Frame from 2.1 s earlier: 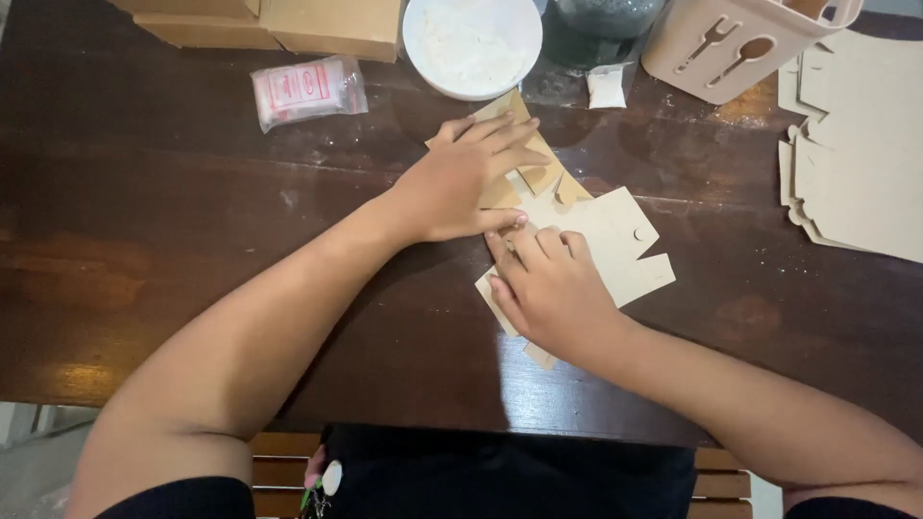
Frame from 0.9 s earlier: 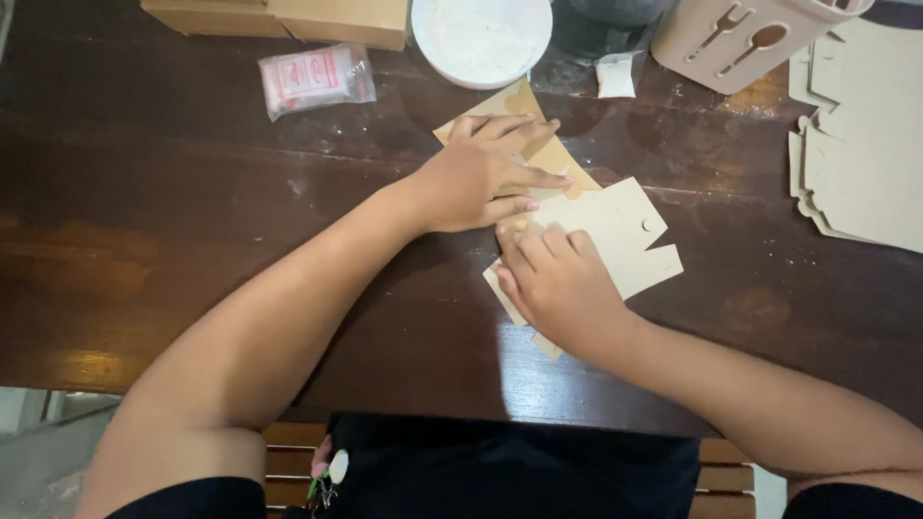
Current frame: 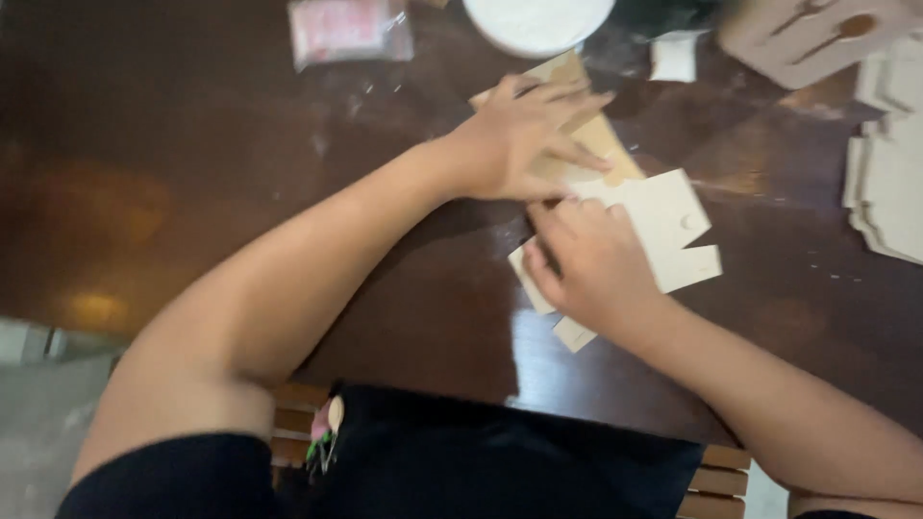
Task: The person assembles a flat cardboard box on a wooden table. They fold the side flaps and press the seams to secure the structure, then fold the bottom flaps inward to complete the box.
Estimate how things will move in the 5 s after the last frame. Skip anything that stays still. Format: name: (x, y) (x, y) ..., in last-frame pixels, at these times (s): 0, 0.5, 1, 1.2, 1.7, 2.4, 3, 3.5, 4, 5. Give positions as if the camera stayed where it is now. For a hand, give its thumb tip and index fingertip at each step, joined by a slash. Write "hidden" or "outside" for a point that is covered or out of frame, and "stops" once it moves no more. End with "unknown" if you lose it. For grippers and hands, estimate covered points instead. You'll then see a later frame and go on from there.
right hand: (532, 247)/(532, 207) (532, 235)/(531, 210) (529, 236)/(529, 211) (527, 239)/(526, 207) (527, 236)/(522, 199) (526, 243)/(530, 214) (522, 252)/(531, 228) (524, 244)/(532, 219) (524, 247)/(530, 220) (513, 250)/(531, 212)

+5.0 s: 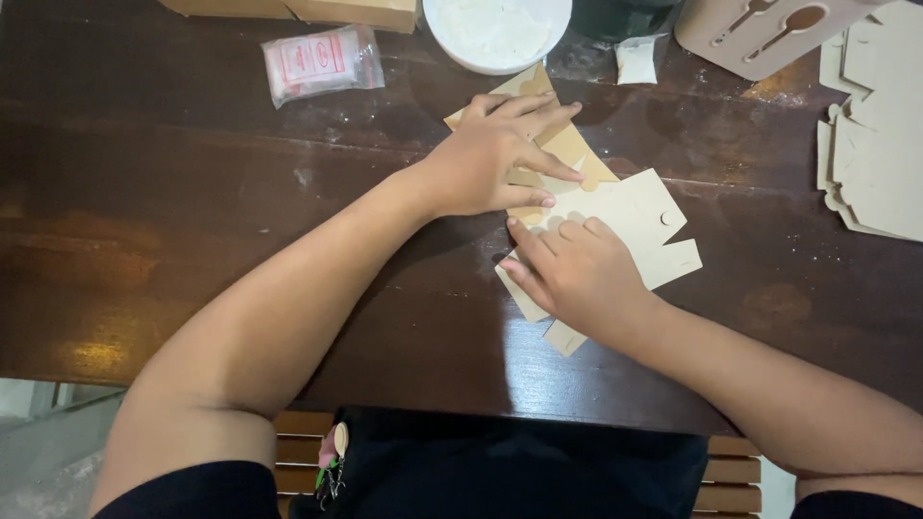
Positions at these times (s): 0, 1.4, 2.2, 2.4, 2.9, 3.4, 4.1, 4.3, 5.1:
right hand: (501, 262)/(515, 223) (507, 273)/(514, 228) (514, 265)/(514, 228) (508, 248)/(517, 222) (511, 273)/(515, 232) (517, 263)/(515, 224) (521, 284)/(528, 253) (521, 278)/(527, 246) (514, 257)/(516, 231)

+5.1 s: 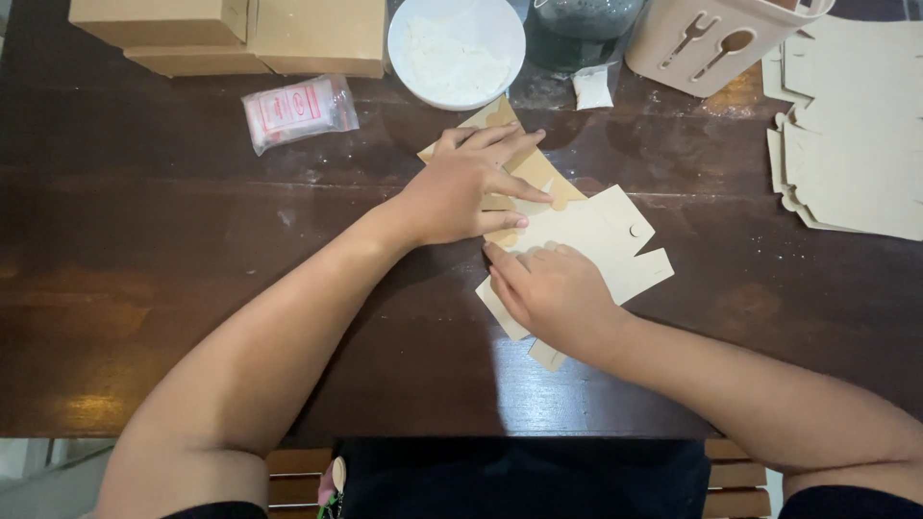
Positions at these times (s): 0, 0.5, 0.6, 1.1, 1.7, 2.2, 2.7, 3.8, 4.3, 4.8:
right hand: (492, 278)/(492, 253) (491, 292)/(495, 258) (487, 294)/(494, 254) (486, 300)/(490, 251) (487, 298)/(495, 257) (486, 287)/(495, 256) (480, 278)/(490, 251) (488, 265)/(499, 249) (488, 259)/(491, 246) (483, 257)/(489, 249)

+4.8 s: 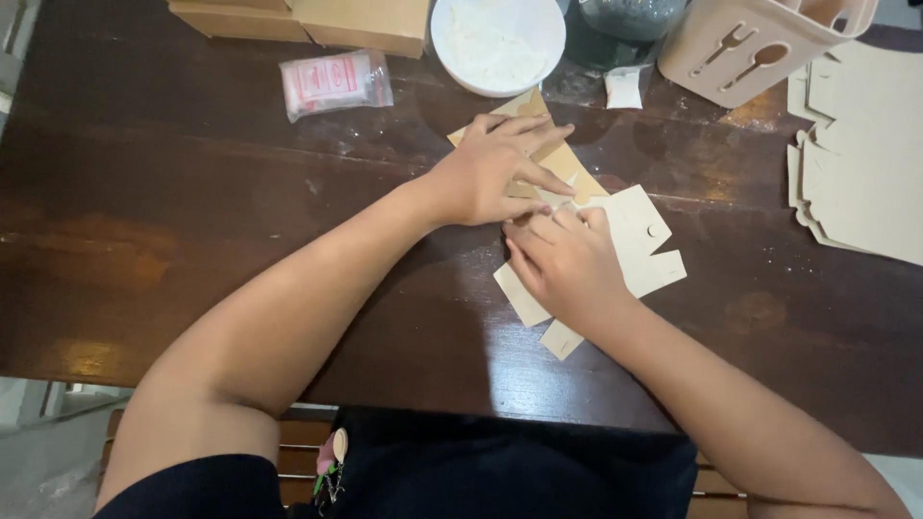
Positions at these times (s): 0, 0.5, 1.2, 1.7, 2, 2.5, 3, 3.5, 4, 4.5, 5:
right hand: (507, 241)/(512, 234) (508, 234)/(512, 227) (516, 243)/(516, 244) (517, 241)/(519, 242) (508, 232)/(515, 232) (511, 235)/(512, 232) (514, 248)/(518, 248) (514, 250)/(516, 247) (513, 255)/(517, 247) (514, 266)/(518, 258) (508, 260)/(512, 235)

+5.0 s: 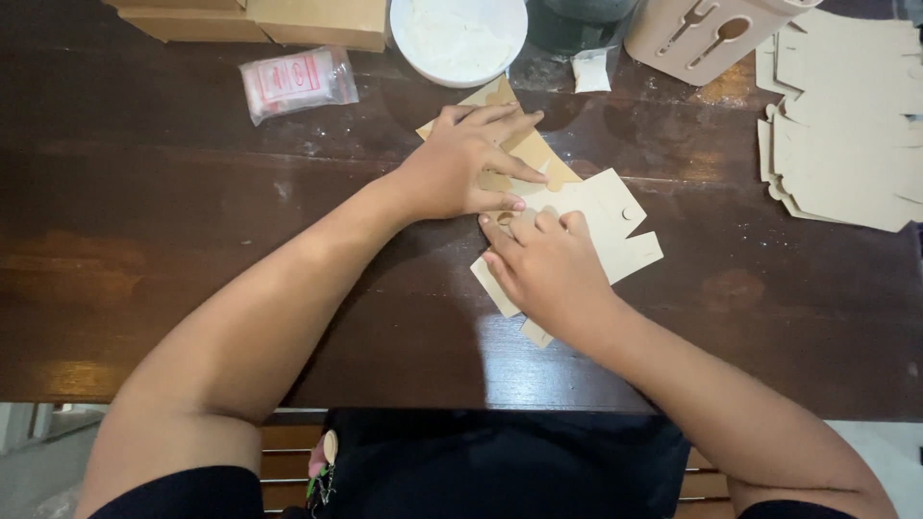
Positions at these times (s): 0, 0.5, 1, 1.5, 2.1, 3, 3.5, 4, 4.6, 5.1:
flat kraft cardboard box blank: (534, 199) (532, 201) (532, 201) (531, 198) (533, 193) (548, 211) (550, 251) (550, 199) stops
left hand: (522, 207)/(542, 185) (523, 183)/(541, 184) (507, 175)/(542, 185) (527, 216)/(541, 186) (532, 207)/(557, 178) (520, 205)/(504, 204) unknown
right hand: (483, 253)/(488, 227) (483, 252)/(487, 215) (485, 253)/(488, 216) (701, 448)/(678, 421) (709, 486)/(697, 486) (505, 259)/(494, 231) (501, 251)/(492, 232) (503, 242)/(501, 220) (512, 225)/(499, 225) (576, 184)/(573, 156)

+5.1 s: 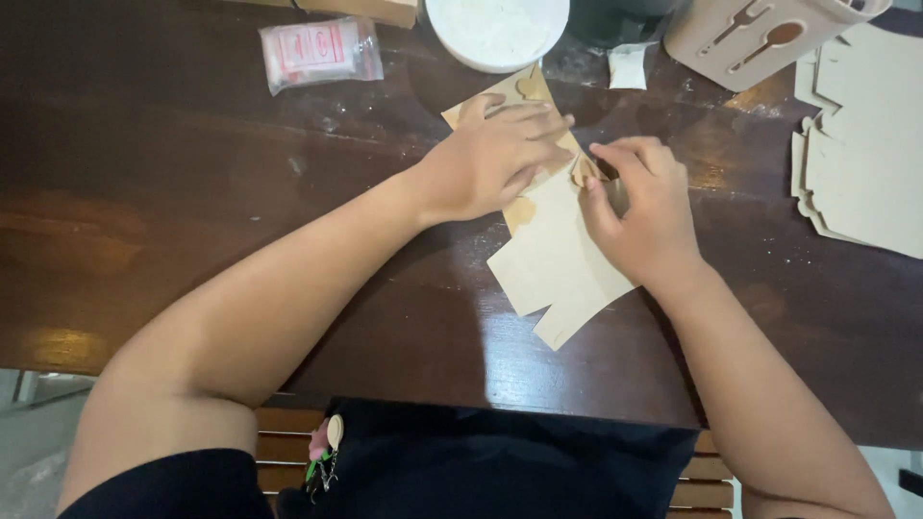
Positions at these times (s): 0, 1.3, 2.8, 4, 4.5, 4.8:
flat kraft cardboard box blank: (558, 196) (515, 210) (520, 215) stops
left hand: (543, 168)/(572, 160) (495, 126)/(547, 139) (503, 131)/(532, 156) (511, 138)/(531, 148) (504, 139)/(528, 150) (504, 140)/(532, 152)
right hand: (594, 182)/(594, 151) (481, 234)/(485, 221) (485, 267)/(461, 231) (504, 233)/(486, 186) (532, 194)/(527, 142) (509, 212)/(502, 199)

